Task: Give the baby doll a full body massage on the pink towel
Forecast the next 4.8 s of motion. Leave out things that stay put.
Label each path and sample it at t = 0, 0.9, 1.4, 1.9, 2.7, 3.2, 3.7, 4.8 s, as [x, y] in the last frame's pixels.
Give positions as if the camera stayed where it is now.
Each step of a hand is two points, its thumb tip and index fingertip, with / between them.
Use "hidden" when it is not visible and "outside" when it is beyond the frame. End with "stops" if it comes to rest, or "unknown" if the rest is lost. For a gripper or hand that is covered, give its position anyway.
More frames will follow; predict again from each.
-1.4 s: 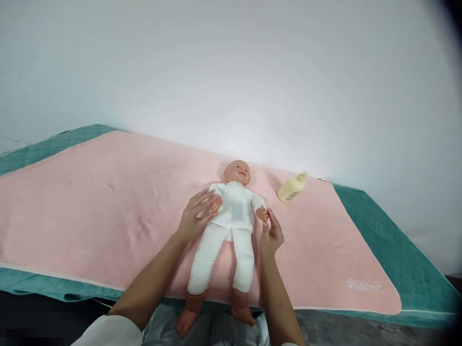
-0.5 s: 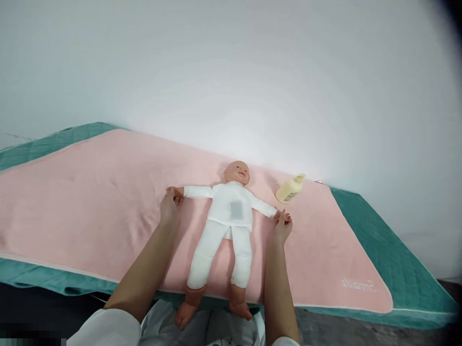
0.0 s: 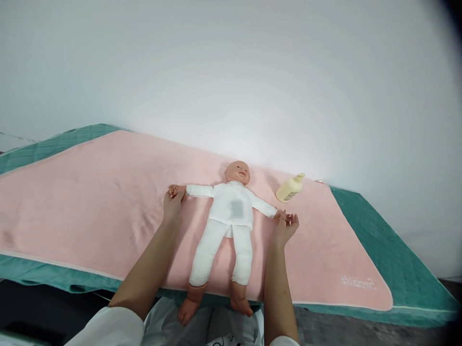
left hand: [184, 190]/[179, 190] [211, 167]/[201, 153] [214, 172]/[213, 165] [215, 170]/[211, 164] [190, 188]/[187, 177] unknown
right hand: [284, 213]/[294, 214] [269, 183]/[275, 176] [258, 184]/[258, 180] [263, 182]/[267, 178] [275, 219]/[289, 212] [261, 231]/[274, 222] [269, 225]/[279, 218] [257, 177]/[259, 176]

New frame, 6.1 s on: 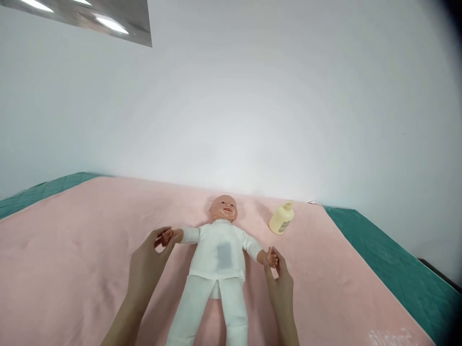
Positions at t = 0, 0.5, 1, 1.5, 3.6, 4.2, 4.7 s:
left hand: [176, 236]/[170, 230] [179, 286]/[177, 281] [170, 278]/[169, 269] [178, 217]/[163, 202] [177, 244]/[172, 233] [171, 278]/[175, 265] [164, 262]/[161, 252]

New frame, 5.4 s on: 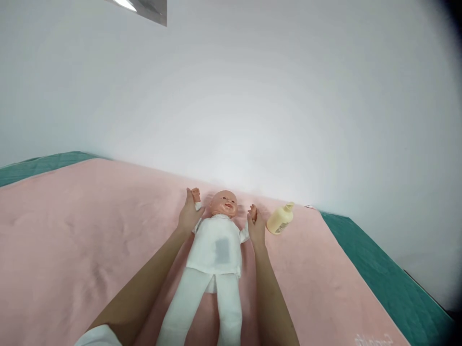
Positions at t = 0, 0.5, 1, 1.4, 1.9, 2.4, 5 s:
left hand: [203, 205]/[187, 188] [203, 214]/[202, 199] [204, 201]/[192, 187] [184, 226]/[174, 217] [166, 272]/[167, 266] [159, 263]/[156, 251] unknown
right hand: [250, 211]/[252, 206] [243, 213]/[247, 211] [251, 212]/[256, 207] [268, 242]/[274, 231] [262, 282]/[265, 272] [268, 278]/[271, 267] [256, 280]/[258, 268]

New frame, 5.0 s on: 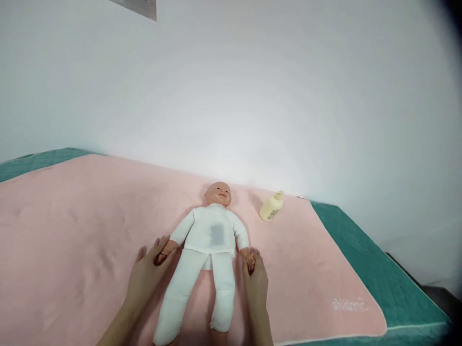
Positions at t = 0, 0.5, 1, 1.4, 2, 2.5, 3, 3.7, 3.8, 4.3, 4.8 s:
right hand: [247, 257]/[250, 249] [259, 241]/[264, 234] [250, 203]/[253, 196] [241, 206]/[243, 203] [248, 201]/[251, 197] [257, 225]/[259, 221] [250, 259]/[256, 248] [249, 260]/[254, 248] [249, 260]/[254, 248] [250, 261]/[257, 248] [252, 261]/[260, 248]

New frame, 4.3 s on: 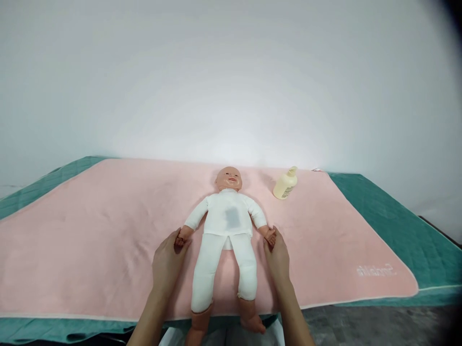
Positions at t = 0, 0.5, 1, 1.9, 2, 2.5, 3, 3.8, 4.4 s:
left hand: [186, 239]/[184, 232] [185, 239]/[182, 229] [177, 239]/[175, 225] [166, 233]/[164, 217] [166, 232]/[165, 218] [164, 253]/[159, 238] [191, 340]/[176, 312] [189, 336]/[183, 315] [177, 325]/[163, 303]
right hand: [267, 239]/[273, 226] [269, 239]/[276, 226] [273, 239]/[280, 225] [281, 232]/[288, 219] [282, 231]/[289, 218] [292, 228]/[297, 222] unknown

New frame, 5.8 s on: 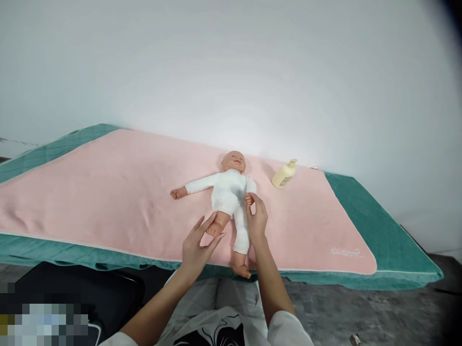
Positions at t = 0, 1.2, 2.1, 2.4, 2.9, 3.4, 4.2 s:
left hand: [219, 233]/[214, 217] [201, 275]/[196, 261] [214, 239]/[209, 225] [223, 231]/[217, 218] [221, 237]/[217, 224] [211, 259]/[209, 246] [201, 273]/[201, 260]
right hand: [249, 203]/[250, 194] [280, 197]/[280, 199] [246, 205]/[243, 197] [240, 209]/[235, 199] [244, 207]/[239, 199] [274, 195]/[277, 191] [279, 201]/[282, 199]

